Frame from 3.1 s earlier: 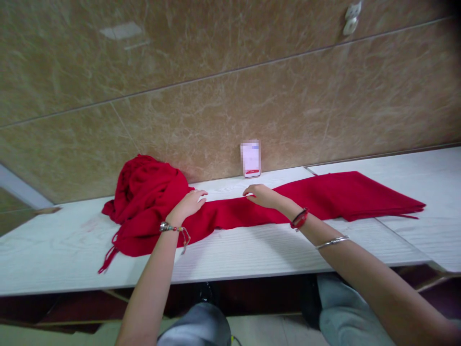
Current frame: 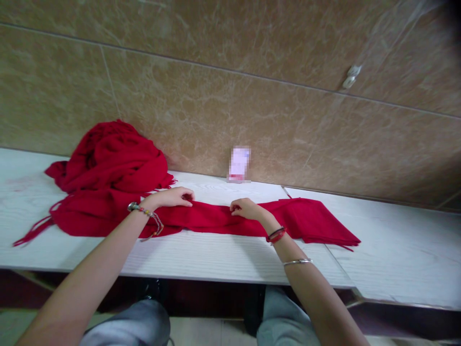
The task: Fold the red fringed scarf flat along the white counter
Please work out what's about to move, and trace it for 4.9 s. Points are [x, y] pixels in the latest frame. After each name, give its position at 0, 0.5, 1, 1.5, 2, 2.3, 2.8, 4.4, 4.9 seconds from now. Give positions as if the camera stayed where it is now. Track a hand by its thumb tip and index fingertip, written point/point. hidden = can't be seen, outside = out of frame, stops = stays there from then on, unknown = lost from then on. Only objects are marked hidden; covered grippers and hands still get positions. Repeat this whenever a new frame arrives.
red fringed scarf: [221, 218] [221, 212] stops
left hand: [192, 205]/[191, 205] [191, 201]/[193, 201] [190, 190]/[194, 188] [199, 193]/[197, 195] [199, 180]/[197, 186] [214, 193]/[213, 194] [219, 199]/[224, 194] [226, 193]/[227, 188] [226, 193]/[237, 194]
right hand: [234, 214]/[231, 214] [235, 193]/[232, 193] [238, 194]/[233, 190] [232, 223]/[229, 214] [237, 225]/[230, 218] stops

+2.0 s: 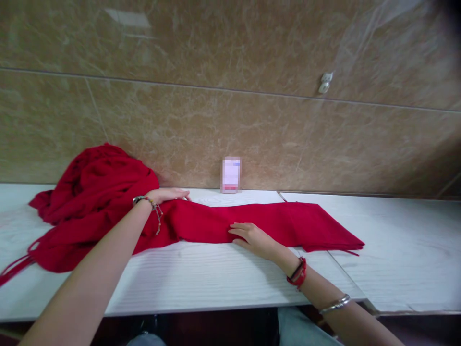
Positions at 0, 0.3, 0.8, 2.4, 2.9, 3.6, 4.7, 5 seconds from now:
left hand: [190, 196]/[190, 202] [207, 207]/[206, 209] [213, 213]/[218, 208] [221, 206]/[221, 200] [220, 206]/[232, 206] [226, 209]/[235, 209] [214, 230]/[216, 231] [208, 234]/[218, 234]
right hand: [233, 240]/[225, 233] [233, 240]/[225, 233] [234, 240]/[226, 234] [233, 240]/[226, 234] [234, 240]/[226, 234] [234, 239]/[227, 234] [259, 239]/[243, 231] [257, 237]/[248, 232]

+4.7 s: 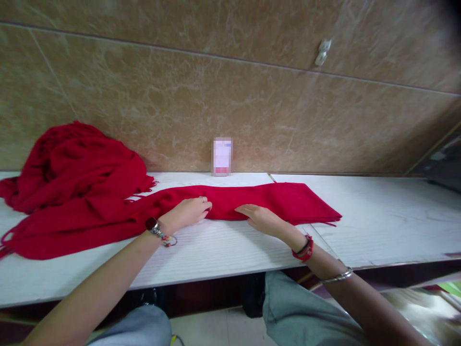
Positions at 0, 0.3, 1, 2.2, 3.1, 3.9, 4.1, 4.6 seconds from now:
red fringed scarf: [213, 203] [213, 202] [210, 206] [205, 208] [205, 208] [209, 209] stops
left hand: [205, 211]/[208, 213] [199, 215]/[210, 215] [226, 228]/[233, 217] [208, 212]/[204, 200] [206, 214]/[201, 199] [206, 210]/[207, 198] [208, 212]/[209, 201] unknown
right hand: [250, 217]/[234, 211] [248, 215]/[239, 212] [243, 197]/[238, 191] [220, 207]/[217, 194] [210, 219]/[209, 203] [218, 212]/[216, 199] [220, 215]/[216, 203] [253, 205]/[247, 203]

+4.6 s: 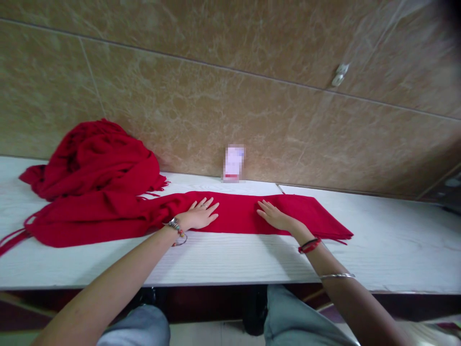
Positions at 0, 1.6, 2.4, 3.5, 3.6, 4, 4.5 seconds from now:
red fringed scarf: [220, 212] [206, 213] [199, 211] [203, 213] [204, 211] stops
right hand: [261, 214]/[254, 211] [212, 219]/[211, 206] [205, 227]/[190, 221] [203, 233]/[192, 229] [204, 233]/[193, 231] [204, 233]/[194, 233] [203, 238]/[192, 232]

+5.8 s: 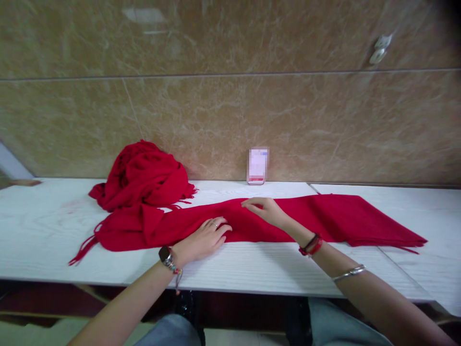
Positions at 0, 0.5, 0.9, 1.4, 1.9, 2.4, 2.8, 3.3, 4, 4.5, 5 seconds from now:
left hand: [224, 236]/[230, 229] [224, 238]/[234, 227] [224, 238]/[233, 227] [223, 238]/[234, 228] [224, 239]/[234, 228] [221, 231]/[224, 218] [214, 206]/[217, 203] [193, 208]/[197, 212] [192, 198]/[195, 197] [186, 197]/[185, 200] unknown
right hand: [246, 206]/[240, 207] [223, 202]/[218, 205] [222, 206]/[221, 207] [221, 193]/[219, 193] [220, 197]/[219, 198] [229, 212]/[226, 205] stops

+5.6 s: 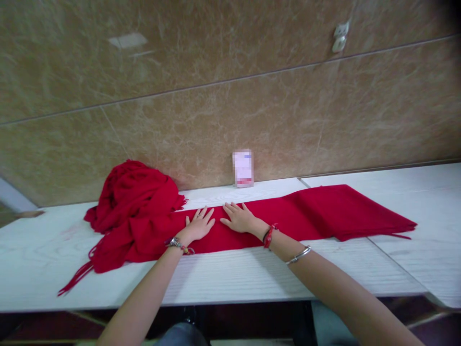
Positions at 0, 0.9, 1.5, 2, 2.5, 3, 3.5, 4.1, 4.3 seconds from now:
left hand: [213, 220]/[213, 211] [212, 219]/[212, 209] [227, 228]/[227, 214] [225, 228]/[227, 214] [225, 227]/[227, 214] [222, 228]/[226, 216] [228, 219]/[230, 207] [230, 224]/[232, 211] [231, 224]/[232, 212]
right hand: [221, 219]/[223, 208] [272, 204]/[278, 194] [243, 235]/[241, 223] [292, 226]/[285, 222] [244, 237]/[239, 221] [316, 219]/[305, 208] [310, 202]/[300, 190] [353, 185]/[348, 179] [293, 199]/[286, 190]

